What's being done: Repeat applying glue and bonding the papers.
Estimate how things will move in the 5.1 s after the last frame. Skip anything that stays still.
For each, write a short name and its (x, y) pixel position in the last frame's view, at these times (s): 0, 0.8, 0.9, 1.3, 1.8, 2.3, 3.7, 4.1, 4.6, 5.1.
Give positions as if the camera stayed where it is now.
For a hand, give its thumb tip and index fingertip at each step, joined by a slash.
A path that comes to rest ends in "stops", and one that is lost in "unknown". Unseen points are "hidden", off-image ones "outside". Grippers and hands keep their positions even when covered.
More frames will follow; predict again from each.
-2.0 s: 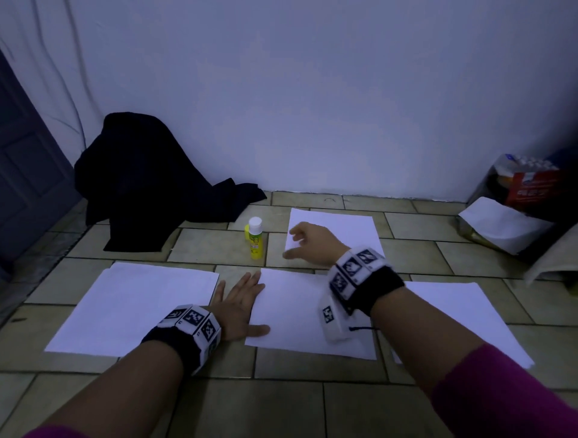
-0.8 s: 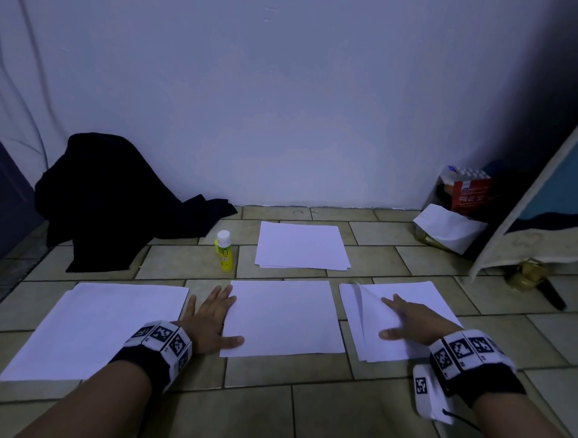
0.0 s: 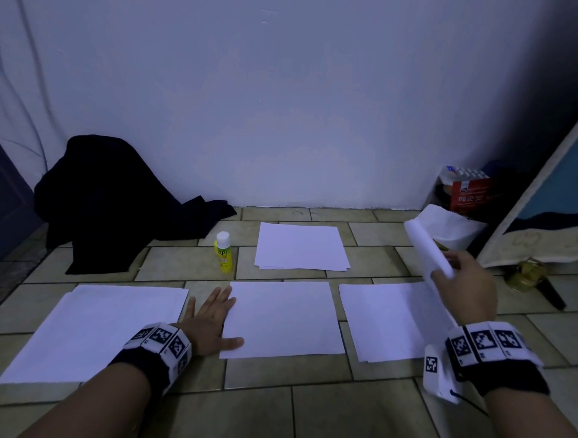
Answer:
white paper sheet: (438, 280) (337, 306) (323, 311) (298, 315) (293, 320) (293, 320) (306, 311) (291, 314) stops
white paper sheet: hidden (393, 304) (393, 304) (393, 303) (415, 317) (398, 314) stops
left hand: (243, 341)/(233, 296) (245, 342)/(233, 296) (243, 340)/(233, 295) (248, 321)/(234, 296) (243, 340)/(233, 295) (243, 340)/(233, 295) (243, 348)/(233, 297) stops
right hand: (438, 272)/(444, 255) (293, 308)/(310, 295) (284, 312)/(301, 295) (281, 323)/(293, 298) (336, 300)/(330, 284) (426, 297)/(407, 295) (266, 308)/(266, 289) (254, 311)/(253, 288) (252, 311)/(254, 291) (256, 314)/(254, 291)

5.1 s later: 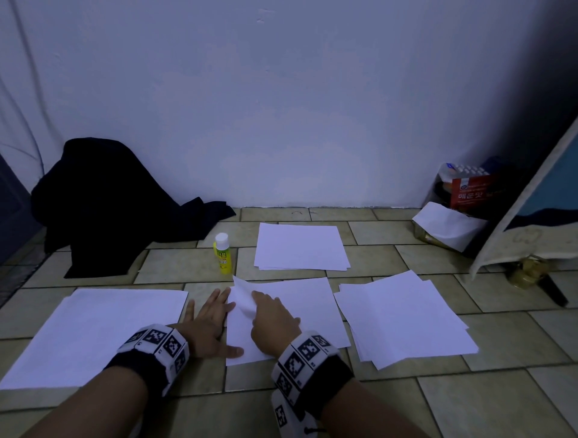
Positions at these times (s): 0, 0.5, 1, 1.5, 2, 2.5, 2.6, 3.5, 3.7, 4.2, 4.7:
white paper sheet: (289, 317) (289, 317) (288, 318) (286, 318) (285, 317) (286, 318) (285, 318) (277, 322) (267, 331) (256, 343) (260, 346)
left hand: (244, 352)/(231, 298) (244, 351)/(233, 298) (244, 351)/(231, 299) (245, 353)/(233, 291) (255, 340)/(231, 289) (242, 350)/(235, 291) (241, 354)/(233, 292) (237, 360)/(231, 296) (262, 335)/(256, 297) (239, 337)/(238, 321) (241, 361)/(230, 293)
right hand: (256, 316)/(254, 293) (254, 317)/(253, 293) (247, 322)/(252, 299) (247, 330)/(241, 311) (248, 325)/(243, 313) (255, 330)/(249, 308) (254, 332)/(251, 309) (274, 337)/(304, 284) (281, 323)/(291, 293) (239, 352)/(250, 305) (246, 358)/(237, 291)

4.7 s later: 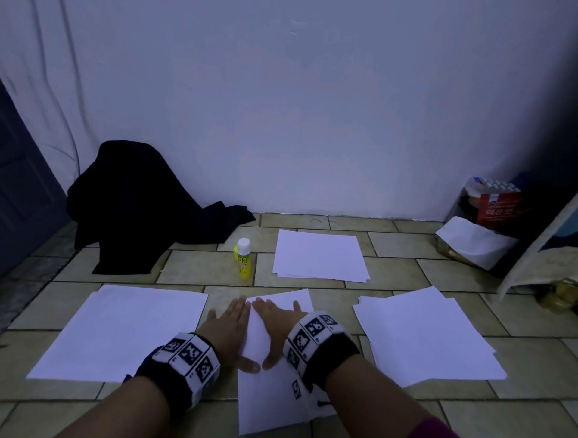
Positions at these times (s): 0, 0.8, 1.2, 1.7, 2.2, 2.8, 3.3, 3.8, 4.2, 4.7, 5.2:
white paper sheet: (278, 354) (282, 354) (295, 338) (290, 336) (290, 337) (292, 349) (279, 351) (283, 350) (291, 337) stops
left hand: (258, 368)/(249, 298) (266, 336)/(265, 308) (257, 354)/(252, 299) (256, 361)/(248, 300) (261, 365)/(248, 299) (281, 340)/(271, 324) (267, 374)/(249, 293) (267, 364)/(249, 292) (263, 340)/(260, 307) (260, 368)/(246, 298) (262, 373)/(244, 297)
right hand: (263, 366)/(256, 296) (286, 330)/(286, 314) (266, 344)/(267, 310) (293, 335)/(295, 291) (306, 331)/(326, 301) (275, 333)/(301, 299) (268, 357)/(263, 298) (299, 344)/(313, 297) (281, 335)/(278, 303) (322, 366)/(325, 291) (321, 365)/(331, 276)

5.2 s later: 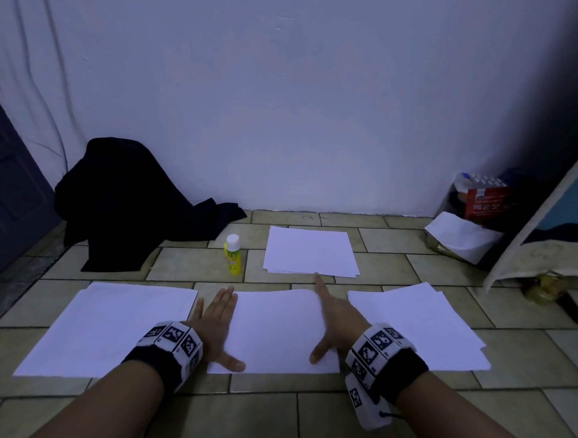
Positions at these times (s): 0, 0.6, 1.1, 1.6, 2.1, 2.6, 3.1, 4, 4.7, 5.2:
white paper sheet: (275, 330) (278, 324) (317, 250) (305, 245) (304, 247) (307, 249) stops
white paper sheet: (112, 327) (112, 327) (112, 327) (112, 327) (112, 327) (112, 327) (112, 327) (112, 328) (140, 314) (254, 336)
left hand: (248, 367)/(234, 293) (251, 362)/(234, 291) (252, 352)/(238, 290) (253, 358)/(235, 291) (245, 358)/(236, 292) (245, 358)/(235, 292) (246, 354)/(229, 293) (183, 344)/(155, 306) (194, 285)/(190, 276) (288, 335)/(272, 315)
right hand: (308, 358)/(319, 271) (319, 332)/(313, 309) (360, 265)/(355, 242) (344, 249)/(335, 237) (343, 260)/(337, 251) (339, 265)/(352, 245) (328, 349)/(370, 297) (320, 360)/(369, 298) (320, 360)/(368, 298) (314, 327)/(357, 304)

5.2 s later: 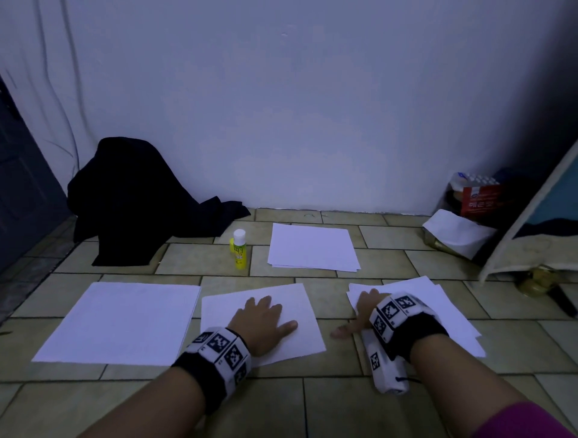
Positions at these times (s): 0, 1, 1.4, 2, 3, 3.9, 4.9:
yellow glue stick: (240, 249) (241, 249) (286, 248) (296, 267) (322, 267) (300, 286) (318, 262)
white paper sheet: (260, 325) (263, 325) (266, 323) (266, 327) (273, 335) (280, 327) (275, 327)
left hand: (293, 324)/(277, 307) (270, 346)/(277, 306) (275, 339)/(281, 304) (260, 322)/(283, 300) (273, 331)/(273, 306) (273, 326)/(271, 301) (269, 329)/(270, 305)
right hand: (318, 317)/(358, 296) (239, 248)/(249, 249) (276, 246)/(278, 240) (297, 271)/(293, 258) (312, 262)/(324, 254) (300, 285)/(296, 272) (317, 258)/(318, 249)

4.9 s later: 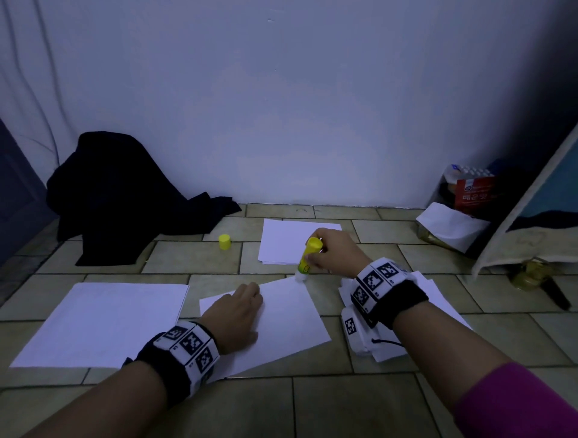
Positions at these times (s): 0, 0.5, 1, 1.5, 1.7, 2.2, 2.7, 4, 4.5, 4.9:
yellow glue stick: (308, 259) (289, 263) (319, 296) (310, 264) (296, 260) (264, 263) (317, 300) (232, 252) (227, 249) (227, 249)
white paper sheet: (432, 300) (432, 300) (432, 300) (432, 300) (432, 300) (432, 300) (432, 300) (432, 300) (432, 300) (374, 308)
left hand: (258, 328)/(260, 303) (264, 326)/(273, 300) (251, 317)/(273, 300) (255, 323)/(264, 301) (250, 327)/(257, 301) (261, 327)/(254, 299) (236, 317)/(240, 290) (231, 335)/(229, 292) (231, 334)/(228, 293) (230, 344)/(228, 293)
right hand: (307, 255)/(308, 246) (289, 262)/(289, 250) (318, 296)/(312, 281) (310, 263)/(310, 253) (296, 259)/(297, 249) (265, 264)/(263, 252) (316, 302)/(309, 289) (230, 260)/(232, 246) (232, 259)/(242, 240) (358, 329)/(364, 273)

